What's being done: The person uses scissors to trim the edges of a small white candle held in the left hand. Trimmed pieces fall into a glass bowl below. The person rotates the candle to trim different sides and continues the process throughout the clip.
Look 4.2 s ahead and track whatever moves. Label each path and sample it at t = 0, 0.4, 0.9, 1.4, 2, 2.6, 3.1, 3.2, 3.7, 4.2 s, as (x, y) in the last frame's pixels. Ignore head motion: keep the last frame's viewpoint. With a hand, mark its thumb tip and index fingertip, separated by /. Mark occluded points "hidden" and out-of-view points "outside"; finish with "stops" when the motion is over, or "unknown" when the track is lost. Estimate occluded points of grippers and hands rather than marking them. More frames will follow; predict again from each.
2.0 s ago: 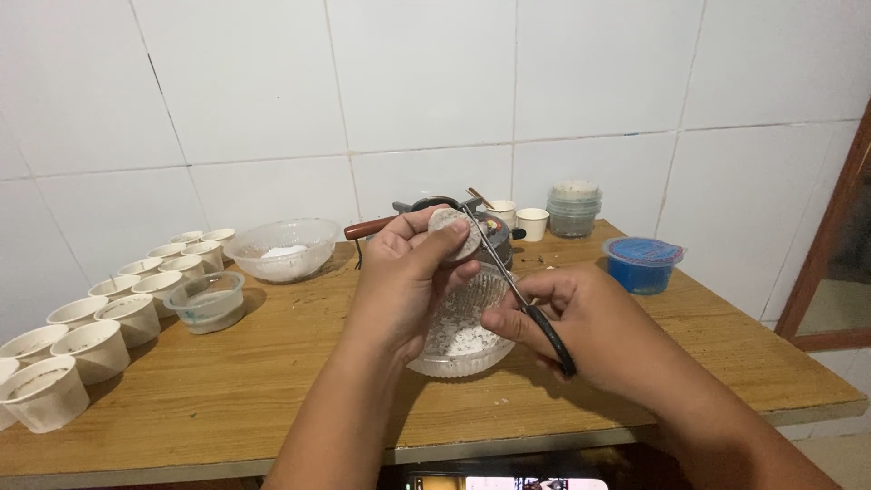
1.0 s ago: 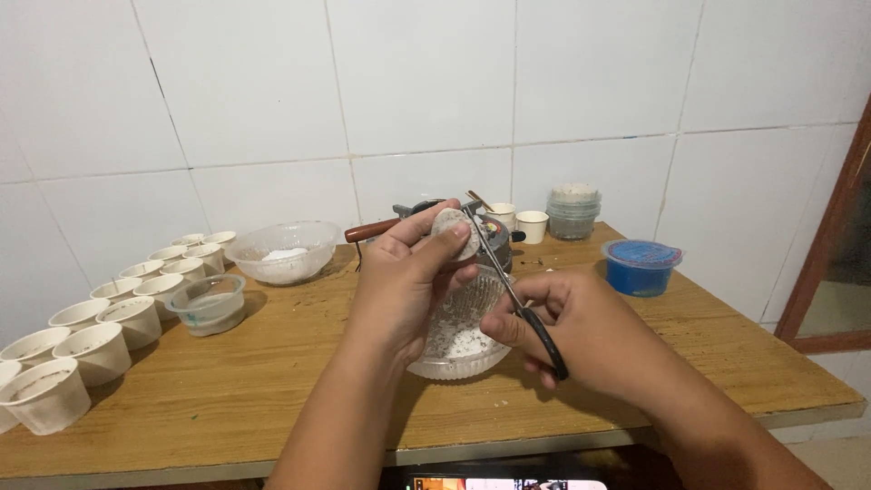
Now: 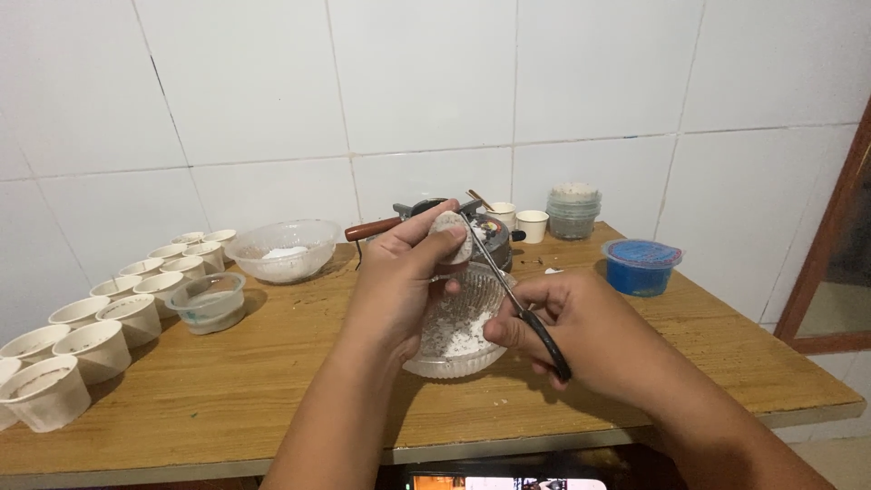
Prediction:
small round white candle: (450, 238) (455, 240) (456, 242) (456, 246) (456, 246) (435, 238) (422, 241) (432, 242) (456, 234) (461, 239)
left hand: (464, 232)/(459, 201) (466, 235)/(465, 202) (465, 235)/(470, 202) (466, 238)/(475, 209) (467, 238)/(474, 211) (445, 229)/(435, 203) (432, 228)/(437, 225) (442, 228)/(451, 223) (462, 225)/(472, 208) (467, 227)/(471, 226)
right hand: (479, 326)/(502, 347) (475, 318)/(498, 354) (477, 317)/(505, 353) (477, 319)/(508, 353) (477, 317)/(509, 352) (485, 306)/(517, 339) (479, 312)/(504, 338) (480, 308)/(514, 338) (481, 307)/(518, 335) (477, 314)/(510, 339)

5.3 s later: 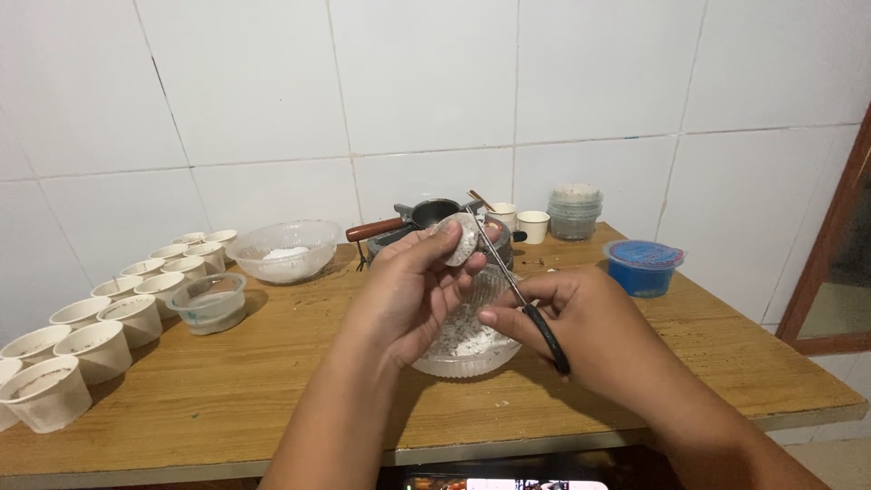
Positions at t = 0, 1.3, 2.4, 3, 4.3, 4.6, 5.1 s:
small round white candle: (459, 238) (458, 239) (455, 240) (456, 240) (469, 292) (471, 285) (435, 278)
black-handled scissors: (519, 295) (514, 299) (514, 299) (515, 301) (492, 233) (476, 214) (432, 219)
left hand: (462, 227)/(471, 229) (462, 226)/(475, 226) (459, 228)/(472, 226) (460, 227)/(475, 228) (478, 312)/(472, 290) (480, 301)/(479, 279) (445, 291)/(443, 282)
right hand: (482, 318)/(491, 330) (475, 318)/(494, 341) (474, 322)/(507, 346) (477, 324)/(520, 350) (467, 249)/(511, 245) (467, 149)/(513, 203) (443, 479)/(412, 432)

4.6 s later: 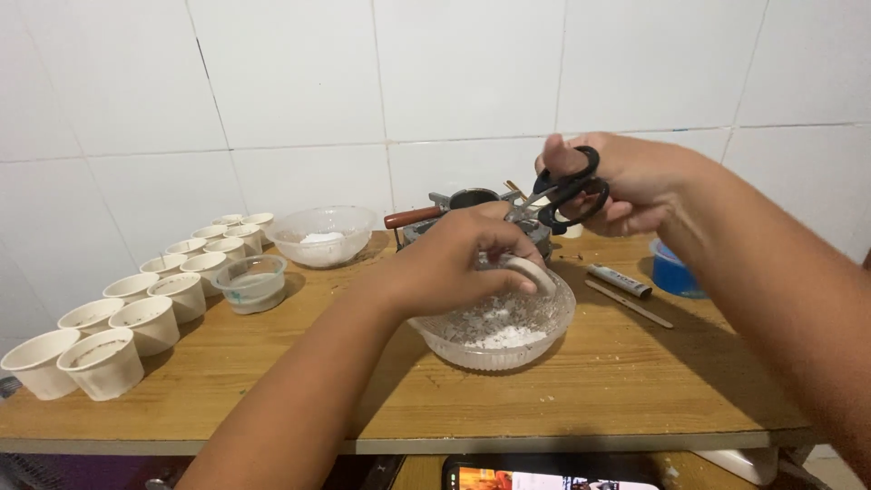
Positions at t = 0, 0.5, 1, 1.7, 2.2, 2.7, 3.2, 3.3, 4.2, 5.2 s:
small round white candle: (528, 275) (486, 267) (487, 274) (487, 280) (487, 277) (474, 225) (482, 200) (472, 182) (480, 177) (484, 191)
black-handled scissors: (539, 201) (499, 205) (499, 205) (499, 205) (512, 219) (558, 187) (574, 149) (594, 149) (533, 201) (535, 221)
left hand: (539, 291)/(536, 269) (496, 280)/(494, 271) (497, 290)/(494, 277) (488, 286)/(490, 282) (493, 285)/(491, 268) (485, 233)/(472, 224) (498, 206)/(484, 200) (486, 170)/(478, 175) (486, 165)/(476, 161) (484, 174)/(486, 173)
right hand: (531, 134)/(574, 192) (498, 468)/(475, 419) outside/(455, 461) (532, 399)/(477, 400) (506, 231)/(506, 205) (609, 155)/(567, 179) (607, 203)/(561, 150) (581, 196)/(563, 162) (524, 250)/(525, 215) (533, 254)/(532, 230)

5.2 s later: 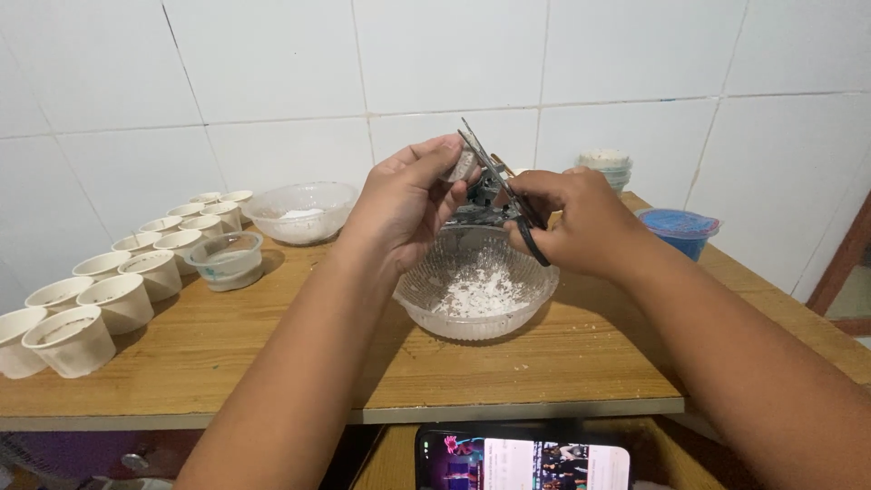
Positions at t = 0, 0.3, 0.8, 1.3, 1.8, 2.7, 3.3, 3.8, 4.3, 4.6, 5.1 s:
small round white candle: (457, 162) (456, 164) (456, 168) (453, 166) (417, 164) (517, 222) (484, 203) (465, 199) (467, 201) (481, 212) (499, 241)
black-handled scissors: (508, 192) (506, 194) (507, 196) (505, 194) (580, 214) (539, 183) (466, 165) (466, 165) (466, 165) (466, 165) (518, 202)
left hand: (456, 144)/(460, 144) (453, 143)/(455, 148) (452, 144)/(454, 154) (452, 147)/(456, 156) (429, 153)/(417, 121) (541, 246)/(529, 228) (497, 214)/(481, 204) (483, 206)/(467, 201) (480, 210)/(468, 200) (493, 220)/(480, 209) (511, 252)/(501, 236)
right hand: (509, 228)/(508, 203) (508, 228)/(505, 208) (504, 230)/(506, 209) (503, 219)/(508, 208) (574, 254)/(586, 235) (561, 121)/(555, 210) (572, 219)/(553, 203) (456, 475)/(433, 428) outside/(588, 434) (583, 208)/(596, 111) (531, 178)/(527, 167)

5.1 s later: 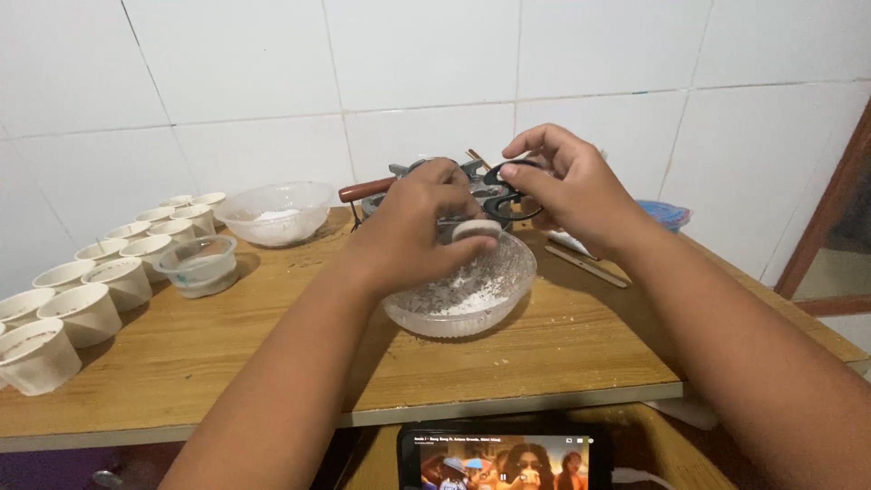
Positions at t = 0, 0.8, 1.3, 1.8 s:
small round white candle: (476, 233) (449, 172) (434, 156) (451, 148)
black-handled scissors: (493, 192) (565, 92) (531, 130) (524, 167)
left hand: (489, 244)/(478, 228) (467, 170)/(453, 174) (445, 139)/(453, 137) (473, 143)/(466, 133)
right hand: (506, 168)/(502, 158) (642, 90)/(546, 101) (520, 165)/(508, 146) (501, 202)/(505, 168)

